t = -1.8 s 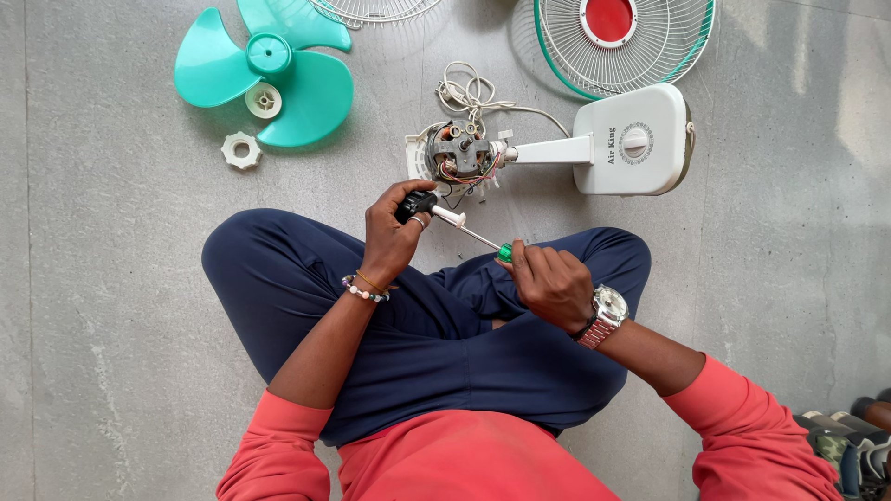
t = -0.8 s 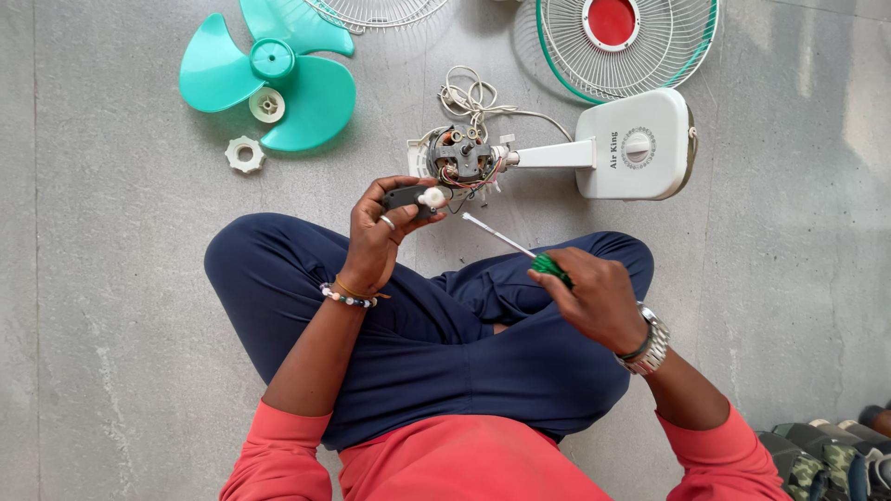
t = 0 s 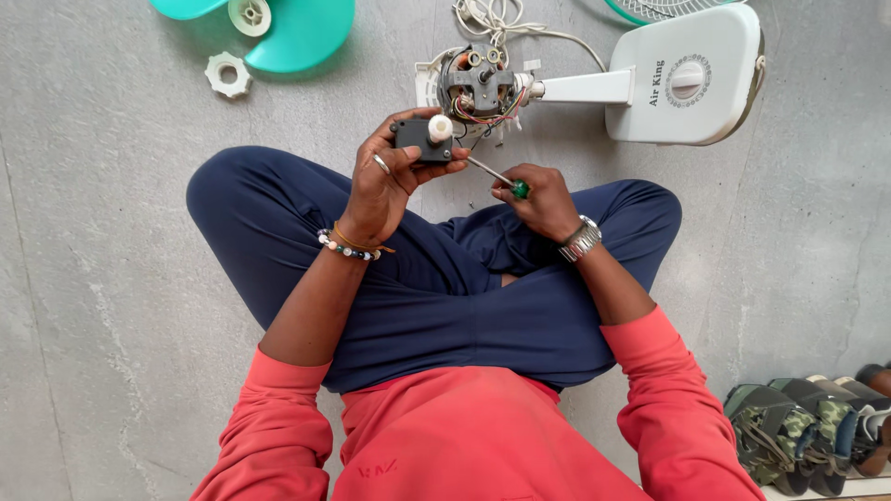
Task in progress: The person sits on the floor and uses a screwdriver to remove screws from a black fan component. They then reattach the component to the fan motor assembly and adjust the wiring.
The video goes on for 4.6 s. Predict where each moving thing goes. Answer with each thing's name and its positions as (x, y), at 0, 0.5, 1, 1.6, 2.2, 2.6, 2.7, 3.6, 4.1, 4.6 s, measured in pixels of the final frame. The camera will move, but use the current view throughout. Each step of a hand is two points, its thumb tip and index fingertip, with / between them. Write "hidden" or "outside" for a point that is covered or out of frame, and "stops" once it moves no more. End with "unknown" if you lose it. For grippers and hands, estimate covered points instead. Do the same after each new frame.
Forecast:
green-handled screwdriver: (507, 182) (465, 198) (458, 198) (473, 192) (593, 172) (577, 171) (573, 176) (568, 184) (551, 200) (554, 201)
black fan gearbox with white knob: (425, 139) (449, 156) (464, 164) (455, 160) (457, 167) (478, 181) (479, 180) (475, 160) (473, 181) (474, 182)
left hand: (412, 146)/(435, 109) (455, 171)/(456, 125) (461, 167)/(464, 127) (451, 163)/(457, 129) (456, 171)/(457, 128) (475, 187)/(482, 151) (476, 186)/(483, 153) (462, 181)/(478, 132) (492, 217)/(480, 150) (490, 217)/(481, 154)
right hand: (494, 192)/(497, 187) (462, 209)/(475, 197) (472, 204)/(471, 192) (480, 205)/(481, 194) (547, 166)/(551, 156) (516, 167)/(526, 157) (512, 172)/(520, 161) (516, 171)/(519, 162) (499, 194)/(505, 184) (499, 197)/(505, 188)

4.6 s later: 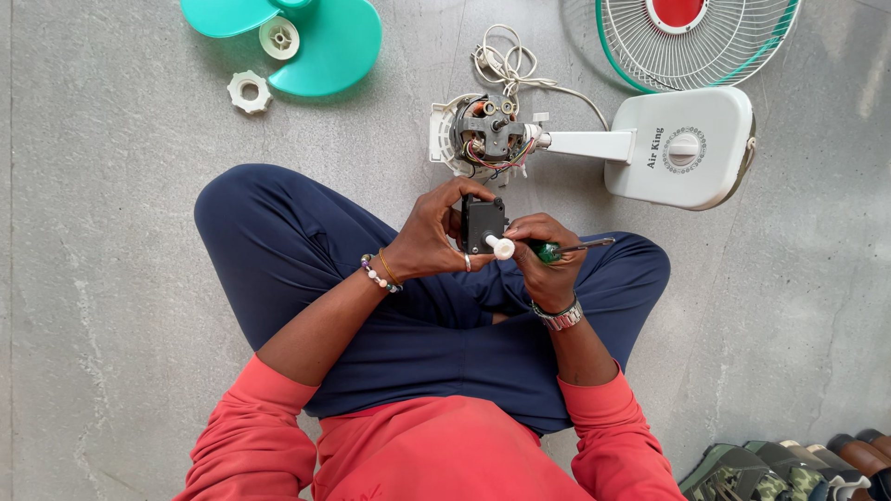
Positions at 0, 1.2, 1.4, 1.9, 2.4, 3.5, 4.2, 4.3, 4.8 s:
left hand: (496, 260)/(493, 199) (493, 259)/(488, 202) (492, 265)/(494, 201) (478, 221)/(488, 206) (474, 203)/(483, 195) (483, 213)/(480, 202) (493, 226)/(492, 216) (495, 227)/(492, 217) (496, 235)/(497, 222)

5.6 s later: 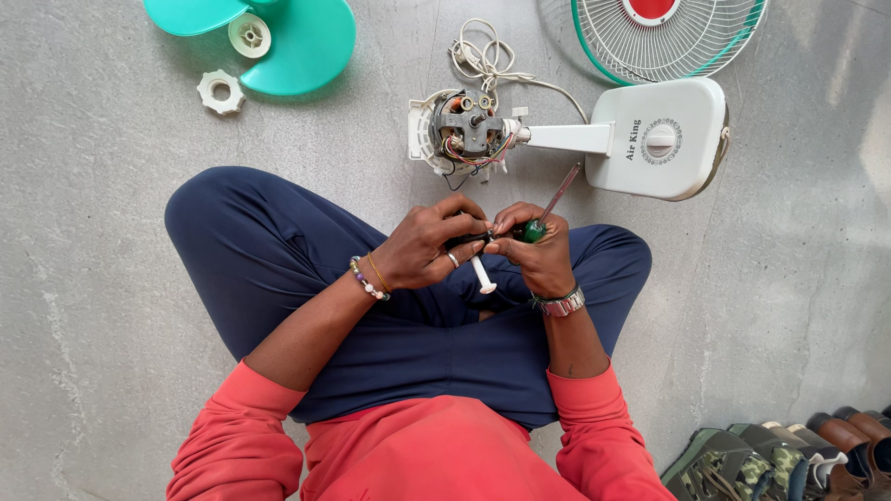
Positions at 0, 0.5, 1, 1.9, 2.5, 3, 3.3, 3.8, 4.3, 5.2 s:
green-handled screwdriver: (537, 224) (538, 215) (540, 210) (639, 259) (558, 249) (547, 250) (547, 249) (543, 246) (548, 244) (527, 255)
black fan gearbox with white knob: (471, 246) (474, 244) (476, 238) (465, 223) (462, 224) (459, 225) (460, 225) (459, 224) (460, 218) (459, 208)
left hand: (481, 250)/(485, 232) (483, 249)/(486, 233) (479, 228)/(480, 220) (468, 212)/(467, 201) (469, 210)/(465, 204) (468, 212)/(465, 206) (468, 211)/(465, 207) (468, 211)/(462, 202) (472, 206)/(466, 198) (467, 200)/(461, 191)
right hand: (487, 247)/(499, 230) (491, 244)/(499, 225) (498, 227)/(503, 212) (711, 284)/(744, 250) (587, 285)/(640, 254) (574, 287)/(624, 256) (575, 285)/(627, 255) (556, 267)/(618, 253) (583, 275)/(635, 261) (524, 296)/(568, 282)

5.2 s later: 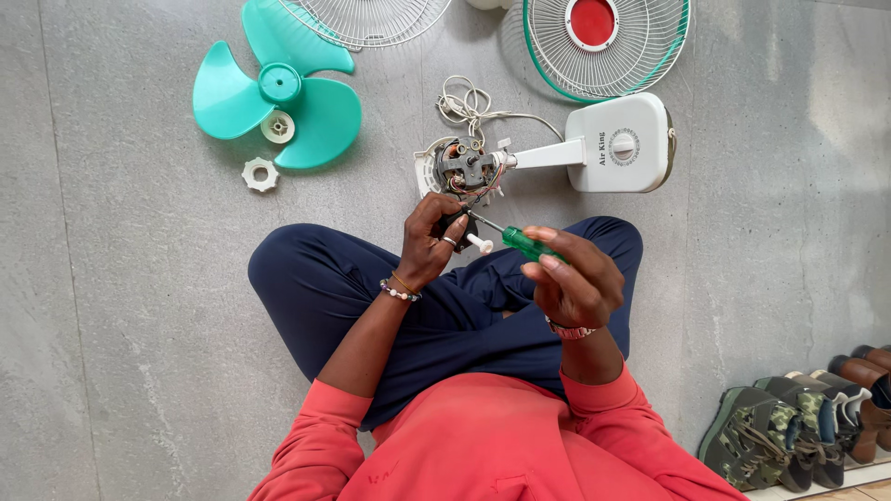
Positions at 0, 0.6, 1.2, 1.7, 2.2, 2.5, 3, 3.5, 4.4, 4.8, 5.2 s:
green-handled screwdriver: (517, 239) (501, 252) (513, 277) (514, 261) (507, 242) (521, 238) (534, 252) (529, 259) (528, 278) (529, 278) (514, 282)
black fan gearbox with white knob: (459, 228) (451, 226) (447, 223) (455, 232) (455, 225) (455, 220) (452, 212) (446, 204) stops
left hand: (465, 220)/(459, 214) (457, 213)/(452, 210) (455, 213)/(451, 204) (461, 221)/(457, 214) (461, 216)/(456, 210) (464, 215)/(459, 206) (466, 216)/(446, 177) (462, 216)/(442, 173) (456, 216)/(427, 166) (450, 219)/(437, 183) (462, 220)/(442, 185)
right hand: (522, 272)/(552, 252) (509, 270)/(522, 263) (524, 285)/(527, 265) (527, 270)/(522, 259) (519, 263)/(533, 254) (524, 243)/(566, 242) (539, 280)/(552, 251) (543, 275)/(545, 251) (529, 291)/(542, 269) (533, 292)/(544, 271) (514, 305)/(520, 271)

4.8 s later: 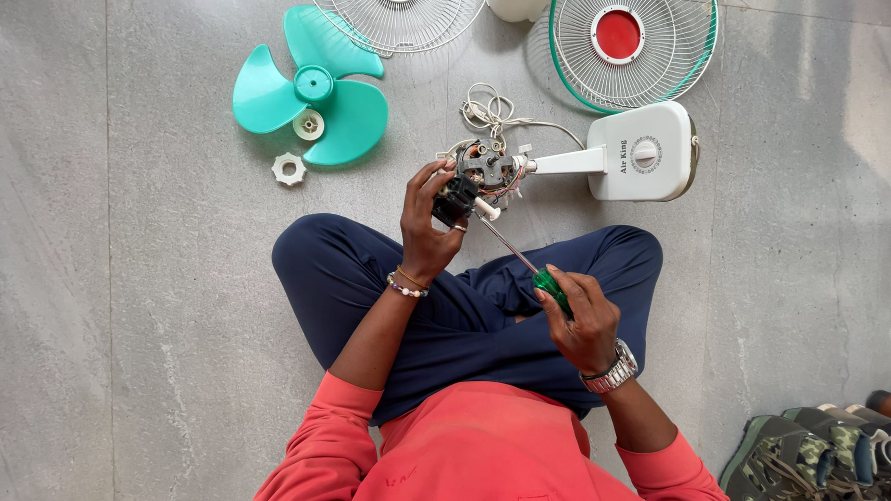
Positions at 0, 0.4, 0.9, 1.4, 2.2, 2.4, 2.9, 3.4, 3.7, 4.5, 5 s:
green-handled screwdriver: (537, 274) (521, 277) (511, 269) (512, 271) (511, 264) (508, 259) (505, 260) (498, 268) (505, 259) stops
left hand: (462, 214)/(451, 176) (474, 216)/(457, 181) (472, 212)/(468, 177) (474, 213)/(470, 176) (471, 204)/(465, 169) (468, 202)/(463, 164) (467, 199)/(462, 161) (468, 196)/(465, 162) stops
right hand: (540, 289)/(552, 268) (521, 299)/(528, 266) (516, 286)/(516, 257) (517, 281)/(522, 255) (515, 271)/(527, 248) (519, 262)/(525, 247) (505, 273)/(516, 259) (517, 258)/(498, 286) (504, 270)/(514, 259) (505, 270)/(504, 267) (502, 268)/(505, 255)

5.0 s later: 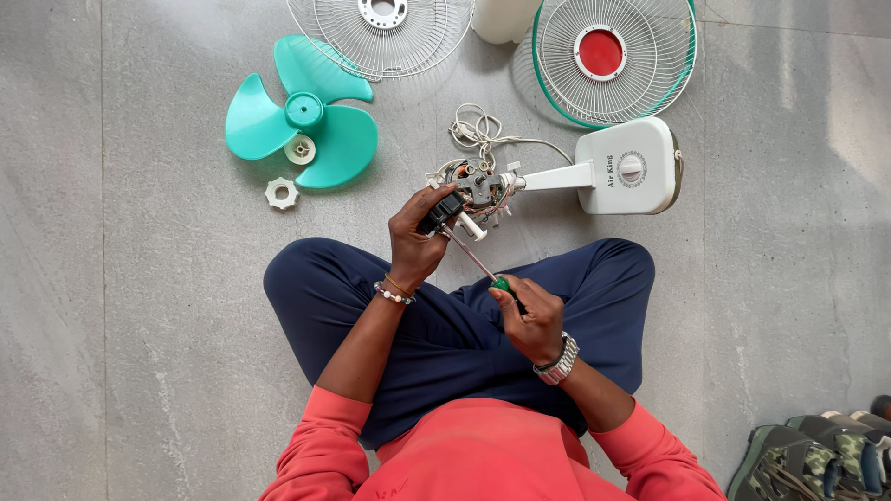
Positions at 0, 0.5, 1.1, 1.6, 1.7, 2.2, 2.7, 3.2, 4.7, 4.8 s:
right hand: (494, 290)/(498, 277) (509, 278)/(490, 302) (495, 283)/(509, 263) (514, 286)/(496, 314) (512, 283)/(493, 311) (498, 286)/(506, 269) (504, 291)/(492, 304) (501, 284)/(495, 298) (495, 299)/(508, 295) (502, 295)/(513, 286)

